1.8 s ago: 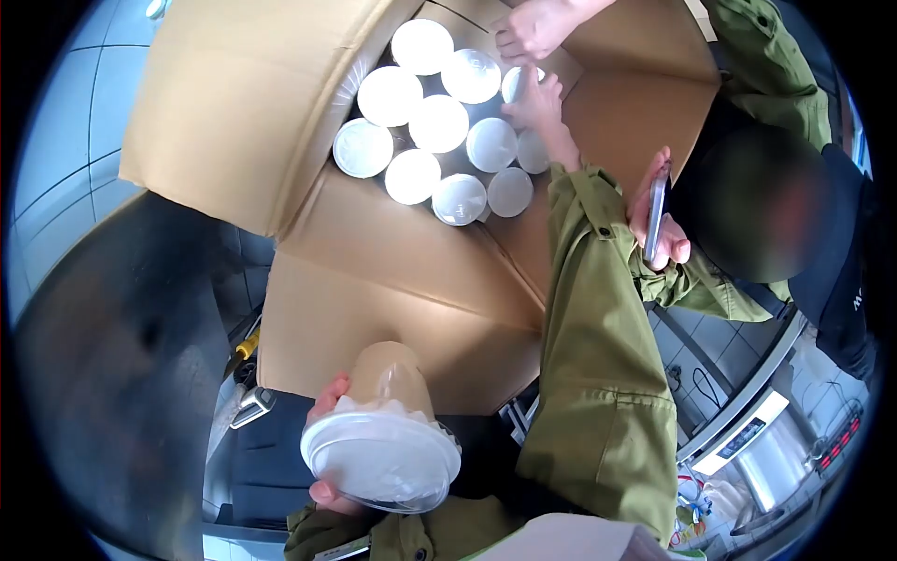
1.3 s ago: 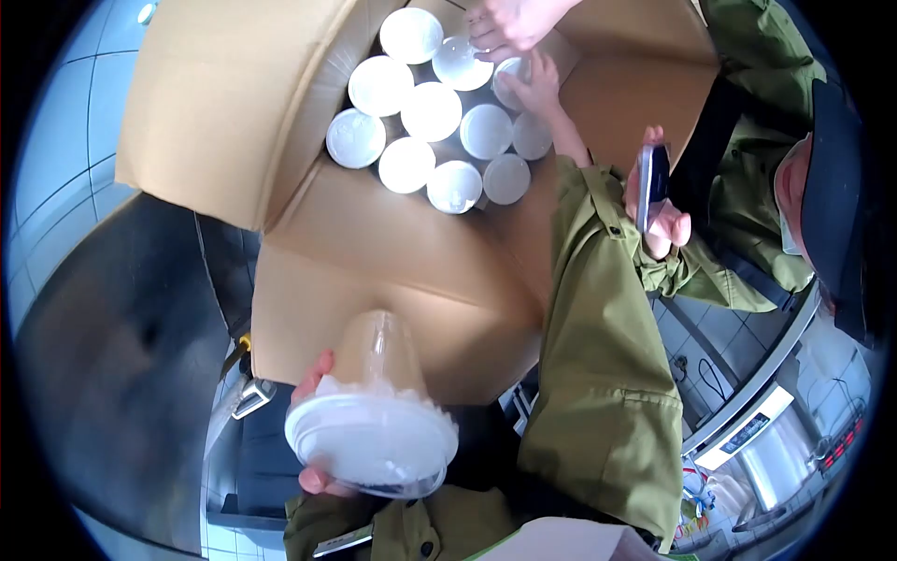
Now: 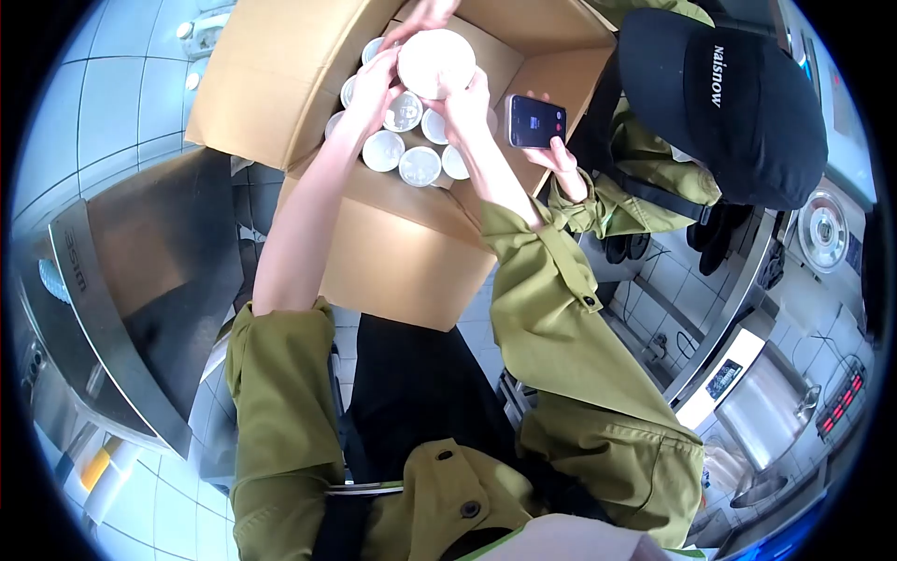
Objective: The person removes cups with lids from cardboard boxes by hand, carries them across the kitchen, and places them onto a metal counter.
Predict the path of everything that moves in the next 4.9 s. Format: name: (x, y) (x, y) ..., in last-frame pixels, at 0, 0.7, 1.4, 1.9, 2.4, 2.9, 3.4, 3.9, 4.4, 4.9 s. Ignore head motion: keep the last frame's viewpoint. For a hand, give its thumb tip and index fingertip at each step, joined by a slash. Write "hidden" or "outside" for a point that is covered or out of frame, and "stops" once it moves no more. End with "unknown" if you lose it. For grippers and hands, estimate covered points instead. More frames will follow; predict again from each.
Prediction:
brown paper cup with white lid: (436, 65) (409, 23) stops
brown paper cup with white lid: hidden hidden hidden (537, 524) (537, 524) (537, 524) (539, 525) (529, 545) outside outside
brown paper cup with white lid: hidden hidden hidden (523, 530) (523, 530) (523, 530) (526, 530) (528, 532) (535, 545) (556, 542)
left hand: (400, 57)/(409, 44) (385, 137)/(387, 124) (441, 386)/(445, 374) outside outside (530, 523)/(545, 522) (532, 523)/(546, 520) (524, 539)/(533, 545) (487, 554)/outside outside
right hand: (444, 64)/(459, 62) (440, 47)/(453, 46) (579, 500)/(580, 491) (498, 528)/(498, 523) (510, 541)/(510, 538) (526, 529)/(528, 530) (522, 529)/(531, 528) (525, 529)/(536, 528) (527, 540)/(546, 539) (550, 529)/(570, 532)

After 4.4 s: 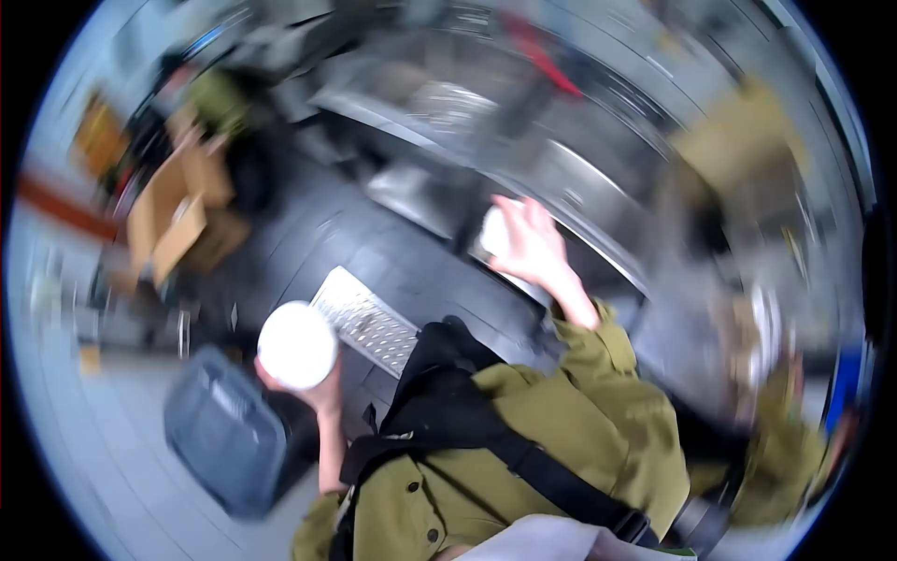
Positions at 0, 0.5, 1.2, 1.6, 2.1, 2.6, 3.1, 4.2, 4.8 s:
brown paper cup with white lid: (297, 345) (131, 274) (122, 209) (145, 218) (140, 210) (148, 212) (161, 191) (193, 203) (191, 205)
brown paper cup with white lid: (496, 234) (202, 171) (156, 171) (170, 172) (177, 177) (183, 194) stops
left hand: (335, 342)/(256, 360) (157, 266)/(116, 301) (113, 224)/(126, 208) (136, 230)/(146, 223) (136, 220)/(142, 214) (138, 225)/(151, 222) (170, 195)/(159, 194) (195, 206)/(194, 211) (192, 210)/(194, 213)
right hand: (498, 260)/(501, 199) (207, 176)/(189, 156) (154, 175)/(152, 161) (165, 179)/(165, 163) (172, 184)/(173, 169) (177, 191)/(181, 180) (161, 185)/(166, 187) (191, 199)/(198, 199) (189, 197)/(197, 197)

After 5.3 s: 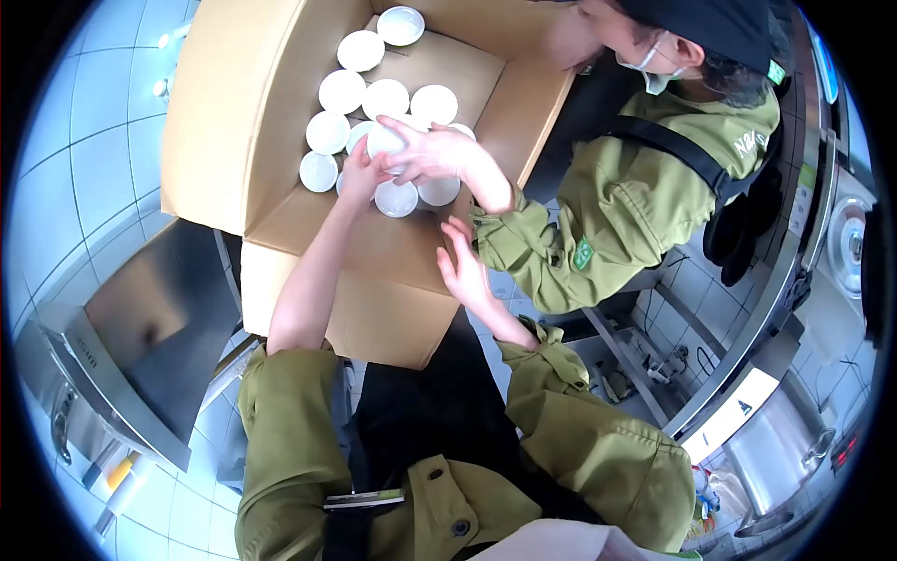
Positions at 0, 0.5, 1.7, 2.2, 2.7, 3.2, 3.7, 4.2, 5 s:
brown paper cup with white lid: (387, 143) (367, 143) hidden hidden hidden hidden hidden hidden hidden
brown paper cup with white lid: hidden hidden (549, 531) (549, 531) (549, 531) (550, 530) (546, 531) (537, 551) outside
brown paper cup with white lid: hidden hidden (524, 538) (524, 538) (524, 538) (526, 538) (524, 536) (533, 545) (555, 547)
left hand: (383, 152)/(370, 135) (383, 139)/(370, 128) (525, 479)/(526, 467) (526, 527)/(529, 524) (530, 542)/(529, 540) (542, 531)/(557, 526) (540, 531)/(552, 528) (531, 549)/(543, 549) (487, 557)/outside
right hand: (440, 251)/(445, 225) (446, 271)/(441, 251) (477, 490)/(476, 486) (481, 522)/(480, 519) (514, 549)/(514, 549) (527, 539)/(532, 543) (523, 539)/(531, 540) (528, 549)/(539, 550) (552, 550)/(571, 556)

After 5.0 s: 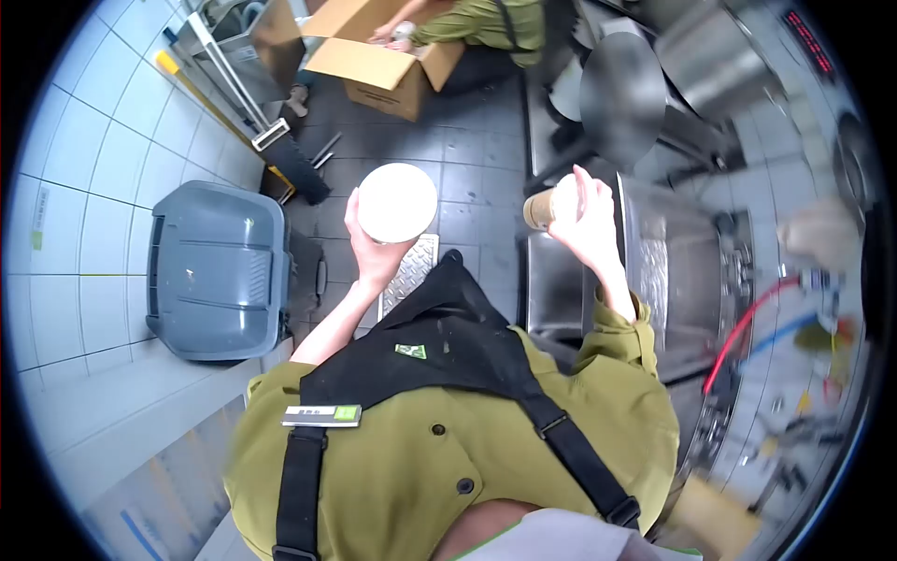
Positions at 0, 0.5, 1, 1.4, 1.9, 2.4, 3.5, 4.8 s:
brown paper cup with white lid: (397, 203) (315, 40) (326, 3) (331, 8) (343, 9) (347, 8) (353, 55) (349, 24)
brown paper cup with white lid: (555, 205) (419, 12) (396, 22) (395, 55) (407, 39) (418, 21) hidden hidden
left hand: (419, 230)/(353, 192) (336, 50)/(289, 41) (337, 20)/(307, 6) (342, 21)/(316, 11) (352, 25)/(327, 12) (356, 24)/(332, 10) (334, 73)/(335, 68) (359, 42)/(362, 41)
right hand: (557, 221)/(580, 165) (416, 17)/outside (389, 22)/(406, 6) (386, 56)/(398, 40) (396, 40)/(415, 25) (406, 24)/(425, 9) (365, 64)/(364, 68) (386, 52)/(393, 53)

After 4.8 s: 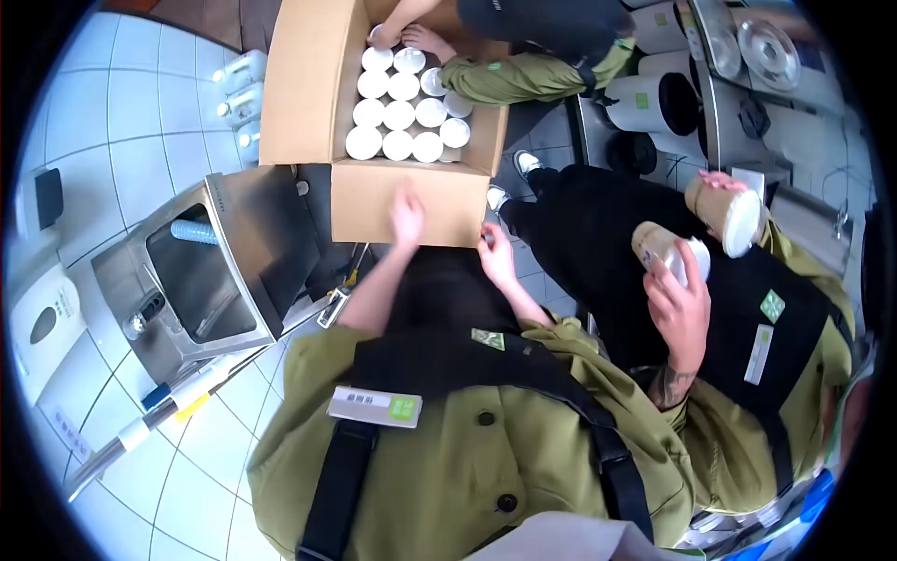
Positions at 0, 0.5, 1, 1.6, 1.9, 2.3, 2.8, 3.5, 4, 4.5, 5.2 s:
brown paper cup with white lid: hidden hidden hidden (612, 498) (612, 498) (612, 498) (612, 498) (610, 500) (618, 516) (611, 523) (621, 516)
brown paper cup with white lid: hidden hidden hidden (609, 505) (609, 505) (609, 505) (611, 504) (605, 518) (607, 514) (601, 521) (603, 526)
left hand: (411, 194)/(408, 181) (463, 248)/(458, 248) (612, 336)/(607, 330) (612, 455)/(613, 452) (577, 497)/(577, 496) (608, 500)/(609, 498) (605, 501)/(618, 495) (603, 503)/(614, 496) (606, 518)/(619, 513) (604, 524)/(617, 520) (614, 517)/(627, 514)
right hand: (479, 237)/(484, 225) (539, 322)/(539, 311) (533, 381)/(522, 378) (565, 455)/(560, 449) (539, 478)/(536, 474) (570, 507)/(566, 507) (606, 505)/(617, 503) (600, 522)/(611, 518) (603, 517)/(608, 518) (619, 528)/(630, 523) (616, 496)/(629, 491)

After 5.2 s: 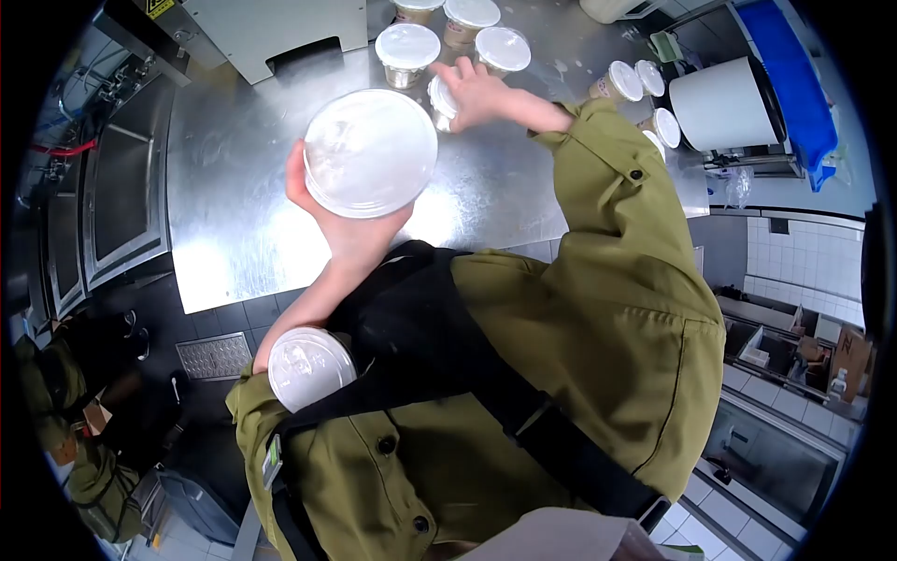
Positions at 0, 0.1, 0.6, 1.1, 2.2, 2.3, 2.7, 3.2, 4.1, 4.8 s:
brown paper cup with white lid: (370, 154) (366, 148) (448, 121) (526, 230) (531, 235) (525, 240) (423, 325) (226, 451) (101, 435) (67, 414)
brown paper cup with white lid: (311, 369) (310, 367) (321, 337) (332, 339) (389, 389) (378, 391) (330, 456) (300, 520) (160, 500) (109, 466)
brown paper cup with white lid: (446, 101) (448, 105) (450, 301) (407, 332) (448, 343) (444, 346) (388, 409) (291, 482) (143, 468) (97, 439)
brown paper cup with white lid: (500, 53) (500, 53) (500, 53) (500, 53) (502, 60) (513, 66) (450, 123) (174, 355) (96, 399) (66, 369)
left hand: (417, 190)/(294, 141) (416, 182)/(292, 133) (471, 169)/(404, 75) (521, 279)/(534, 176) (471, 192)/(537, 198) (494, 225)/(511, 201) (447, 355)/(370, 300) (271, 450)/(197, 457) (115, 432)/(98, 445) (81, 419)/(61, 414)
right hand: (457, 127)/(436, 68) (457, 129)/(440, 73) (485, 314)/(392, 295) (441, 337)/(344, 354) (480, 59)/(523, 30) (493, 64)/(532, 33) (453, 136)/(460, 70) (189, 353)/(144, 326) (101, 399)/(84, 391) (69, 368)/(55, 354)

